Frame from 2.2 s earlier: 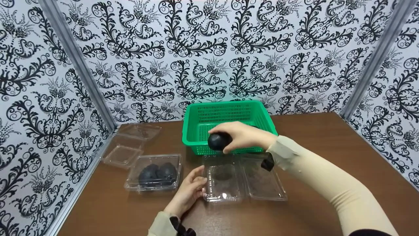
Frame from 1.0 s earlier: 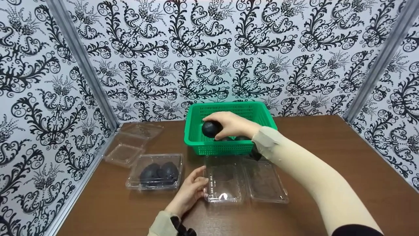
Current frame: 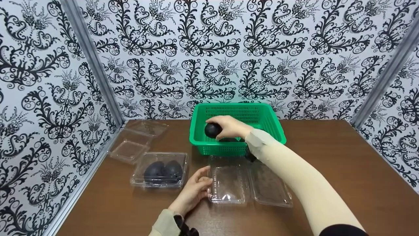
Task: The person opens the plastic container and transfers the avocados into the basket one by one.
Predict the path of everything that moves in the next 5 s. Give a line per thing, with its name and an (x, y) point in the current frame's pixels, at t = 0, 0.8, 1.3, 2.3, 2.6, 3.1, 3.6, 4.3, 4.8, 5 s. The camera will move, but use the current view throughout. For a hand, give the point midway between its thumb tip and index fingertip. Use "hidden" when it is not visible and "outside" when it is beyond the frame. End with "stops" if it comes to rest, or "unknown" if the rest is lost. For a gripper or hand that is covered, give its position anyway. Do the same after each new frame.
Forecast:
dark avocado: (213, 130) (213, 132) (213, 134) (212, 136) stops
right hand: (213, 133) (213, 133) (213, 136) (211, 138) (210, 139) (212, 141) (215, 136) (225, 133) (247, 154) (248, 170)

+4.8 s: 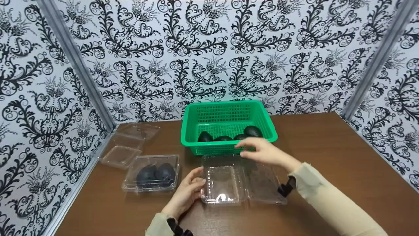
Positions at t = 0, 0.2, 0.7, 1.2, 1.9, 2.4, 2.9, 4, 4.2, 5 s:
empty clear plastic clamshell container: (244, 180) (244, 180) (246, 181) (244, 180) (248, 180) (254, 179) (262, 179) (288, 178) (294, 177) (309, 172)
left hand: (205, 176) (205, 177) (208, 178) (206, 179) (186, 187) (137, 171) (119, 175) (132, 177) stops
right hand: (238, 153) (240, 169) (239, 184) (240, 184) (246, 184) (252, 184) (259, 184) (287, 183) (293, 181) (308, 176)

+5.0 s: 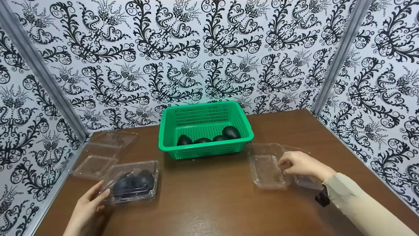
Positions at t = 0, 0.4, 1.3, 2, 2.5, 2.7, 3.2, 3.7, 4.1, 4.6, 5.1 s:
empty clear plastic clamshell container: (284, 167) (287, 160) (282, 139) (285, 141) stops
clear plastic clamshell container with two avocados: (131, 182) (131, 182) (131, 182) (131, 182) (131, 182) (131, 182) (132, 182) (131, 182) (133, 182) (136, 184) (143, 185)
left hand: (107, 188) (109, 186) (106, 188) (108, 187) (108, 187) (107, 187) (107, 188) (107, 188) (107, 189) (111, 191) (119, 192)
right hand: (284, 170) (286, 163) (278, 141) (241, 156) (183, 178) (169, 176) (149, 180) (148, 178) (149, 178) (153, 180) (161, 181)

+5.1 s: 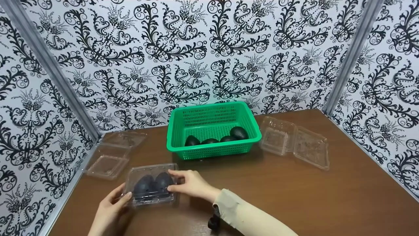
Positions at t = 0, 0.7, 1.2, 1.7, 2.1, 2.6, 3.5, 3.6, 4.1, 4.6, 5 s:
clear plastic clamshell container with two avocados: (152, 185) (165, 186) (172, 186) (181, 186) (192, 184) (206, 183) (223, 182) stops
left hand: (128, 191) (140, 192) (148, 192) (157, 192) (169, 191) (184, 189) (197, 185) stops
right hand: (169, 181) (184, 182) (191, 182) (200, 181) (212, 180) (228, 178) (245, 176) (246, 176) (231, 178) (217, 192) (215, 193)

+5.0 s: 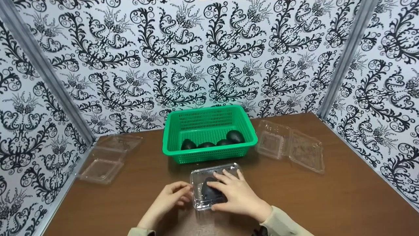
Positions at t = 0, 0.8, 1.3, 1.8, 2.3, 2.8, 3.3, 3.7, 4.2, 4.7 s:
right hand: (211, 197) (208, 196) (208, 195) (208, 194) (208, 193) (208, 193) (208, 195) (209, 197) (222, 197) (229, 197)

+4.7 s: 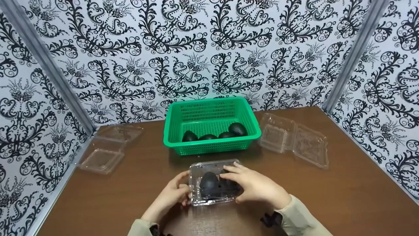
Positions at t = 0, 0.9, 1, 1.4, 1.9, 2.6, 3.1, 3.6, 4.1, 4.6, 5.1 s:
left hand: (192, 183) (192, 181) (192, 181) (191, 182) (191, 182) (191, 182) (192, 182) (192, 181) (191, 177) (191, 173) (185, 179)
right hand: (231, 190) (231, 188) (231, 187) (231, 184) (232, 178) (239, 157) (239, 152) (238, 147) (247, 148) (255, 155) (264, 167)

